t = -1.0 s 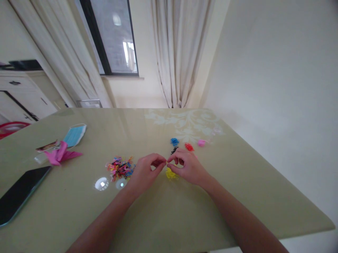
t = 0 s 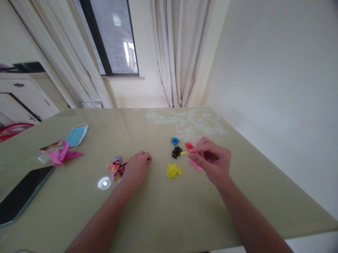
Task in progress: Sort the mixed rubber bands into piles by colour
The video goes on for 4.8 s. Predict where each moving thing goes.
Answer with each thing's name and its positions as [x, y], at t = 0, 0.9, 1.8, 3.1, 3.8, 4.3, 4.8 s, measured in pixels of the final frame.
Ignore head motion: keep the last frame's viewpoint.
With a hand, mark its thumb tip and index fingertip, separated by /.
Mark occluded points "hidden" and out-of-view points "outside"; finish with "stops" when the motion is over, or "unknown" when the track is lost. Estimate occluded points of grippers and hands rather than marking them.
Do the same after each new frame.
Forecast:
yellow rubber band: [184, 153] [173, 182] [173, 182] [173, 182] [173, 182] hidden hidden
blue rubber band: hidden [167, 159] [183, 153] [180, 140] [177, 136] hidden hidden
yellow rubber band: hidden hidden hidden hidden hidden [165, 155] [168, 162]
left hand: [148, 160]/[151, 163] [165, 160]/[163, 160] [147, 157]/[147, 155] [137, 157]/[143, 156] [143, 149]/[146, 151] [163, 156]/[164, 155] [168, 159]/[168, 160]
right hand: [189, 154]/[190, 153] [172, 174]/[175, 170] [185, 152]/[185, 153] [182, 140]/[182, 143] [177, 137]/[176, 139] [165, 157]/[165, 155] [173, 150]/[173, 151]

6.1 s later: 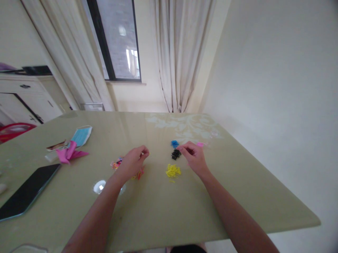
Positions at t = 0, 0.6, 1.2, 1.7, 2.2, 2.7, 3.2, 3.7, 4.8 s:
red rubber band: hidden hidden hidden hidden [166, 159] [182, 148] [191, 141] [187, 146] hidden
left hand: [147, 154]/[148, 157] [172, 163]/[170, 163] [165, 161]/[165, 161] [146, 162]/[146, 165] [166, 159]/[164, 158] [143, 160]/[142, 159] [138, 158]/[140, 160] [139, 156]/[141, 157] [155, 152]/[152, 149]
right hand: [179, 147]/[178, 150] [179, 146]/[179, 149] [179, 146]/[179, 149] [178, 147]/[178, 150] [166, 162]/[167, 158] [185, 150]/[184, 149] [193, 140]/[193, 141] [190, 146]/[188, 147] [176, 150]/[174, 149]

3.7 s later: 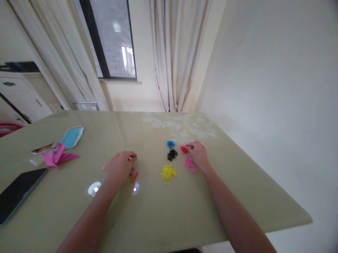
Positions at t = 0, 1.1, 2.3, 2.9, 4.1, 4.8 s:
blue rubber band: hidden [150, 152] [176, 144] [175, 143] hidden hidden
light blue rubber band: hidden hidden hidden hidden [160, 158] [175, 146]
left hand: [134, 157]/[136, 158] [149, 154]/[146, 150] [141, 161]/[143, 163] [146, 157]/[149, 158] [155, 159]/[155, 157] [145, 161]/[147, 163]
right hand: [186, 146]/[185, 147] [172, 151]/[170, 150] [178, 144]/[177, 145] [177, 142]/[176, 144] [164, 157]/[165, 159] [178, 146]/[179, 147]

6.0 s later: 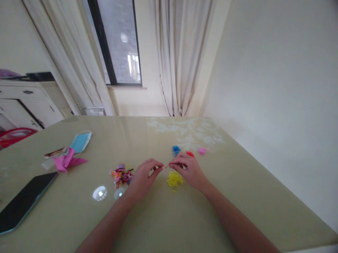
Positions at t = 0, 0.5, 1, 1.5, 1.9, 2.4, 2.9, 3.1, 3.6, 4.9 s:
red rubber band: [166, 167] [191, 154] [189, 152] hidden hidden hidden hidden hidden hidden hidden
pink rubber band: hidden hidden hidden hidden [165, 168] [180, 159] [194, 164] [196, 168] hidden hidden
red rubber band: hidden hidden hidden hidden hidden hidden [146, 167] [147, 164] [163, 169] [193, 151]
left hand: [160, 166]/[162, 167] [145, 169]/[145, 169] [148, 163]/[149, 166] [157, 164]/[157, 163] [163, 169]/[162, 168] [148, 165]/[148, 164] [144, 166]/[144, 170] [143, 164]/[144, 168] [161, 168]/[161, 167] [139, 170]/[140, 172]
right hand: [169, 164]/[168, 165] [192, 154]/[192, 151] [193, 151]/[190, 152] [192, 151]/[190, 153] [166, 169]/[165, 168] [182, 158]/[181, 161] [193, 162]/[198, 167] [197, 166]/[202, 172] [199, 168]/[208, 172] [195, 151]/[195, 153]

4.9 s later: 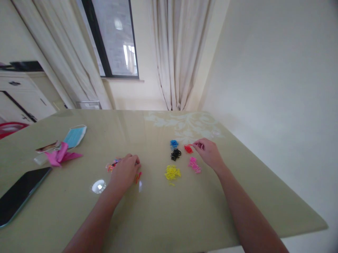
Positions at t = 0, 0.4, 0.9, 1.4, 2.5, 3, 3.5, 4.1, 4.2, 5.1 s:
blue rubber band: hidden hidden [157, 159] [169, 158] [176, 146] hidden hidden hidden hidden hidden
yellow rubber band: hidden hidden hidden hidden hidden [161, 163] [162, 163] [164, 160] [165, 160] [171, 168]
left hand: [137, 164]/[138, 166] [142, 157]/[142, 161] [157, 156]/[157, 156] [160, 160]/[161, 162] [146, 153]/[149, 153] [161, 159]/[159, 158] [160, 159]/[159, 158] [162, 160]/[161, 159] [160, 158]/[160, 158] [159, 163]/[161, 163]
right hand: [193, 145]/[193, 147] [192, 147]/[191, 149] [178, 151]/[177, 150] [173, 157]/[171, 157] [179, 145]/[177, 146] [160, 166]/[162, 161] [162, 165]/[162, 161] [168, 161]/[164, 160] [169, 160]/[165, 160] [173, 169]/[170, 171]

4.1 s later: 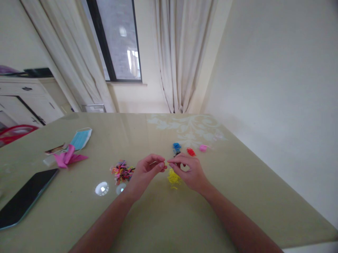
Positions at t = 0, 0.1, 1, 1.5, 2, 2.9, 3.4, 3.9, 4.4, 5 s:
yellow rubber band: [167, 163] [168, 164] [174, 171] hidden hidden hidden hidden hidden hidden hidden
yellow rubber band: [164, 164] [164, 164] [164, 166] [171, 172] hidden hidden hidden hidden hidden hidden
orange-red rubber band: hidden hidden hidden hidden hidden [168, 166] [180, 157] [195, 149] [193, 150] hidden
left hand: [165, 163]/[164, 162] [163, 161]/[163, 161] [162, 166]/[164, 166] [170, 170]/[170, 172] [137, 165]/[140, 167] [164, 164]/[164, 167] [152, 162]/[152, 164] [139, 179]/[141, 180] [140, 168]/[140, 168] [141, 161]/[143, 163]
right hand: [171, 164]/[167, 163] [172, 164]/[168, 163] [176, 172]/[173, 174] [179, 168]/[178, 170] [180, 165]/[180, 169] [172, 165]/[172, 163] [183, 157]/[183, 158] [198, 148]/[198, 149] [195, 151]/[193, 152] [191, 149]/[189, 151]

